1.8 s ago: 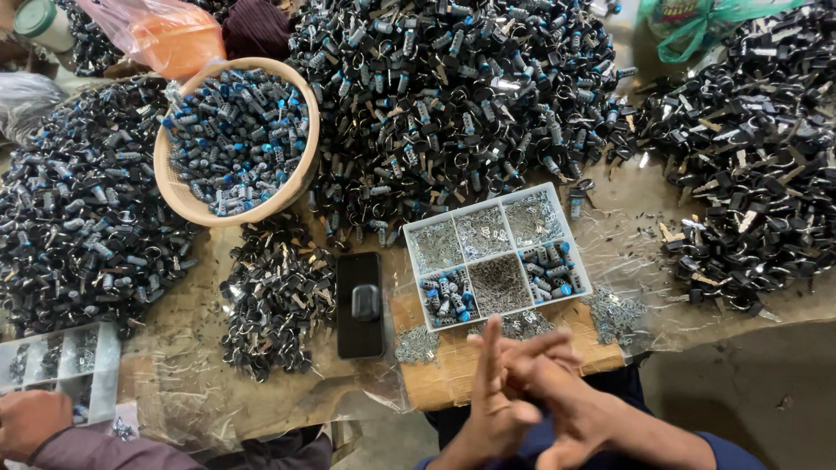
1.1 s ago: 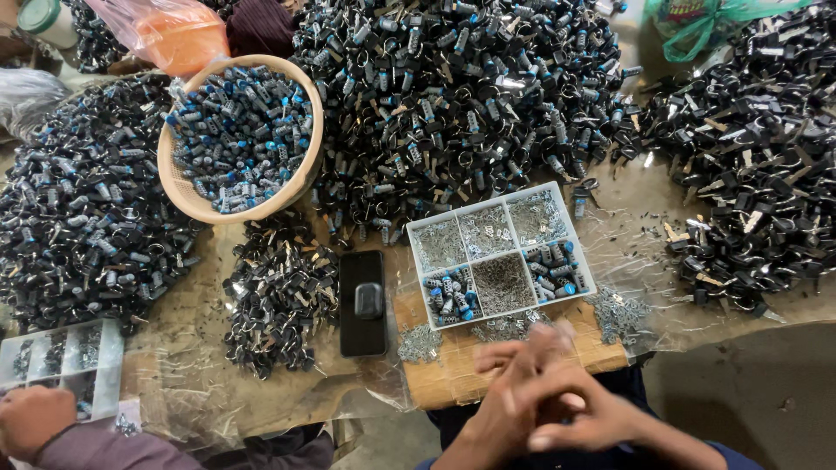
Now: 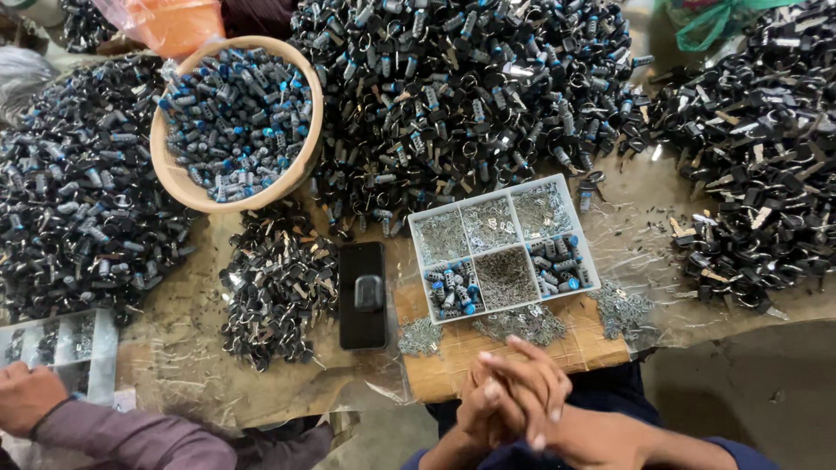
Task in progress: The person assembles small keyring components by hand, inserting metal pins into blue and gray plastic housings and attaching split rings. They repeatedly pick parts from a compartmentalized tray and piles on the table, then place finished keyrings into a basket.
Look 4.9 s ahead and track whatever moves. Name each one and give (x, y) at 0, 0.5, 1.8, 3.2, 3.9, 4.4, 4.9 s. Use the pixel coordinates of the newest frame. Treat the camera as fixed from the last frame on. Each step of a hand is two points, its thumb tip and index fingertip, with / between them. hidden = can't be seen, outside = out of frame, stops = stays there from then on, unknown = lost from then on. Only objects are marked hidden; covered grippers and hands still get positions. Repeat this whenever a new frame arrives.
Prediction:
left hand: (499, 392)/(520, 425) (525, 425)/(547, 426) (555, 371)/(544, 407) (559, 378)/(564, 374) (551, 367)/(558, 372) (565, 379)/(573, 348) (523, 366)/(536, 374)
right hand: (542, 441)/(489, 391) (602, 469)/(534, 395) (576, 354)/(581, 390) (609, 374)/(565, 368) (614, 390)/(566, 370) (564, 383)/(567, 389) (552, 365)/(533, 338)

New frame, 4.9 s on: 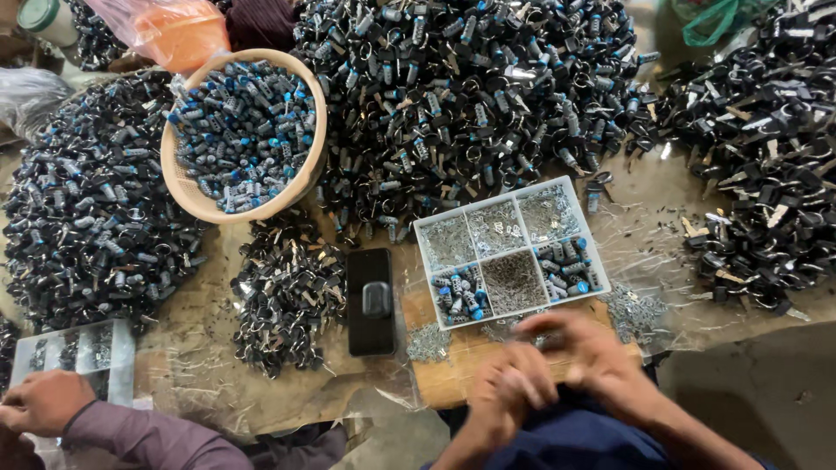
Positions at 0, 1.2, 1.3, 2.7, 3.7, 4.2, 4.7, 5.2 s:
left hand: (528, 374)/(542, 381) (514, 394)/(513, 357) (504, 401)/(505, 350) (558, 379)/(558, 381) (494, 307)/(486, 286) (530, 289)/(523, 285) (521, 280)/(514, 281) (523, 282)/(515, 280)
right hand: (558, 372)/(538, 344) (507, 371)/(483, 366) (516, 366)/(492, 366) (558, 354)/(537, 331) (576, 288)/(562, 267) (574, 280)/(560, 260) (580, 275)/(569, 260) (591, 283)/(587, 281)

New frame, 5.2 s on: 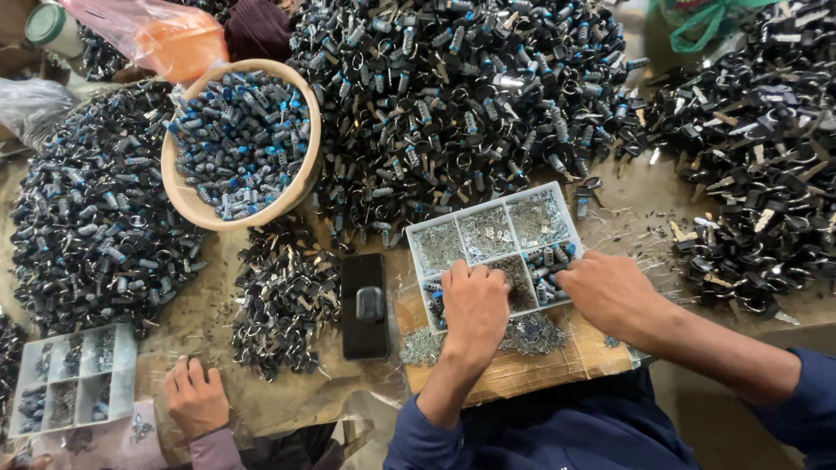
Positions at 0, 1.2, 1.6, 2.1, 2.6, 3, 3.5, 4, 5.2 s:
gray lock cylinder with blue cap: hidden (565, 266) (564, 266) (552, 268) (548, 272) (545, 272) (538, 274) stops
right hand: (578, 287)/(575, 285) (580, 261)/(569, 259) (584, 250)/(566, 250) (565, 269)/(553, 252) (557, 275)/(547, 257) (553, 276)/(540, 257) (549, 276)/(535, 261) (545, 279)/(533, 259) (532, 296)/(526, 264)

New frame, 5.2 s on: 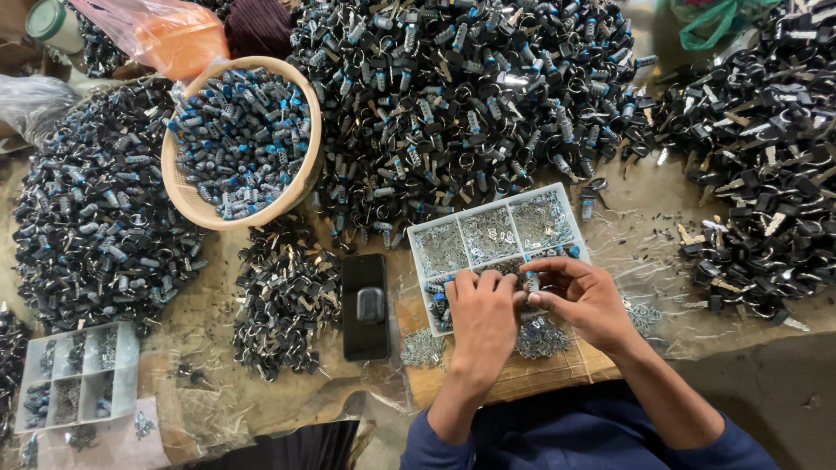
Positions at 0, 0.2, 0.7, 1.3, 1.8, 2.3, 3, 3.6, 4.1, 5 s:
gray lock cylinder with blue cap: (533, 281) (531, 281) (531, 279) (521, 286) (521, 295) (520, 300) (514, 302) (520, 291) (520, 296) (517, 299)
left hand: (516, 291)/(512, 285) (519, 288)/(513, 288) (509, 296)/(508, 290) (508, 296)/(505, 291) (507, 296)/(501, 288) (510, 301)/(501, 296) (507, 303)/(499, 301) (506, 302)/(500, 294) stops
right hand: (533, 300)/(526, 268) (532, 298)/(525, 267) (530, 295)/(524, 263) (524, 300)/(518, 271) (527, 309)/(526, 282) (527, 310)/(526, 291) (520, 311)/(517, 295) (523, 304)/(516, 275) (523, 311)/(522, 283) (522, 312)/(522, 286)

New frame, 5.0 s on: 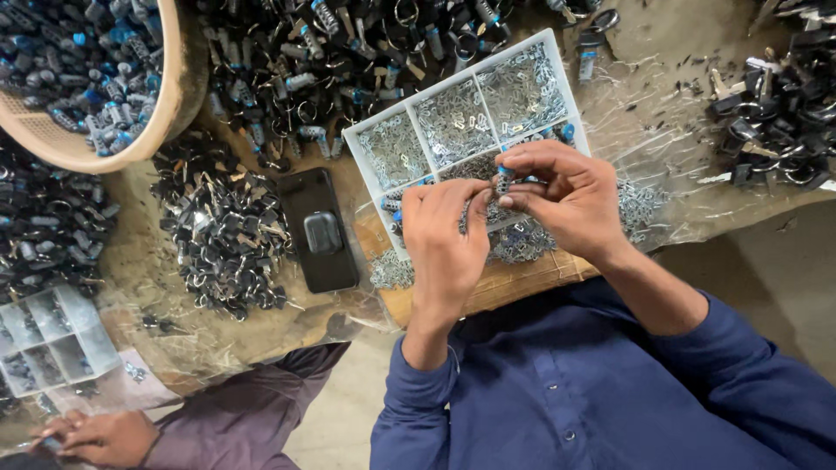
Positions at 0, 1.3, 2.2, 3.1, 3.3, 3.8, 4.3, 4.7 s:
gray lock cylinder with blue cap: (503, 181) (500, 174) (500, 184) (497, 195) (499, 188) (503, 163) (500, 168) (496, 193)
right hand: (511, 197)/(510, 165) (509, 188)/(500, 155) (508, 199)/(505, 167) (501, 205)/(506, 189) (504, 192)/(504, 179) (510, 178)/(507, 144) (507, 180)/(509, 157) (505, 201)/(502, 186)

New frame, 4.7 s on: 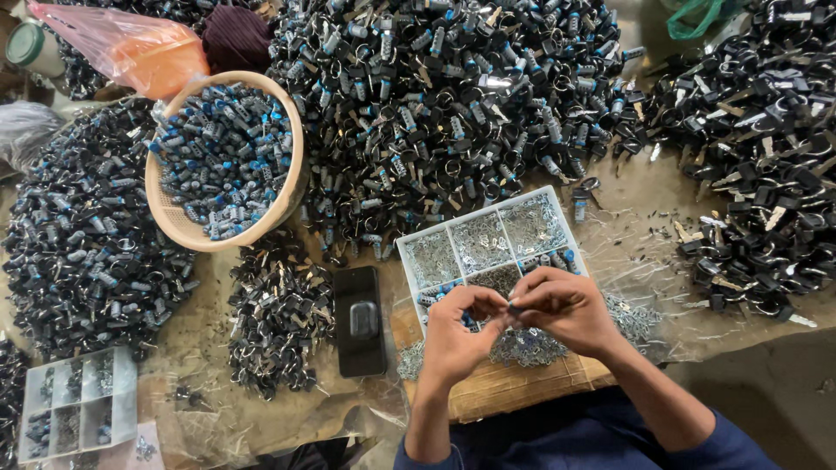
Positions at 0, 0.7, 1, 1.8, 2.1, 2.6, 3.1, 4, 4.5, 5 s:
gray lock cylinder with blue cap: (512, 311) (519, 284) (522, 296) (518, 307) (596, 309) (675, 402) (649, 383) (676, 358) (613, 442) (596, 454)
black-headed keys on a ring: hidden hidden hidden hidden hidden hidden (656, 187) (647, 359) stops
left hand: (508, 317)/(502, 303) (495, 298)/(494, 290) (490, 301)/(484, 292) (509, 313)/(497, 296) (524, 345)/(514, 319) (687, 149)/(680, 148) (660, 223)/(670, 212) (599, 389)/(608, 371) (533, 425)/(536, 405) (538, 422)/(538, 400)
right hand: (520, 319)/(517, 305) (524, 301)/(522, 276) (525, 308)/(525, 284) (524, 315)/(521, 297) (592, 328)/(589, 293) (672, 423)/(684, 392) (651, 394)/(654, 363) (666, 372)/(686, 351) (616, 460)/(616, 425) (597, 469)/(594, 440)

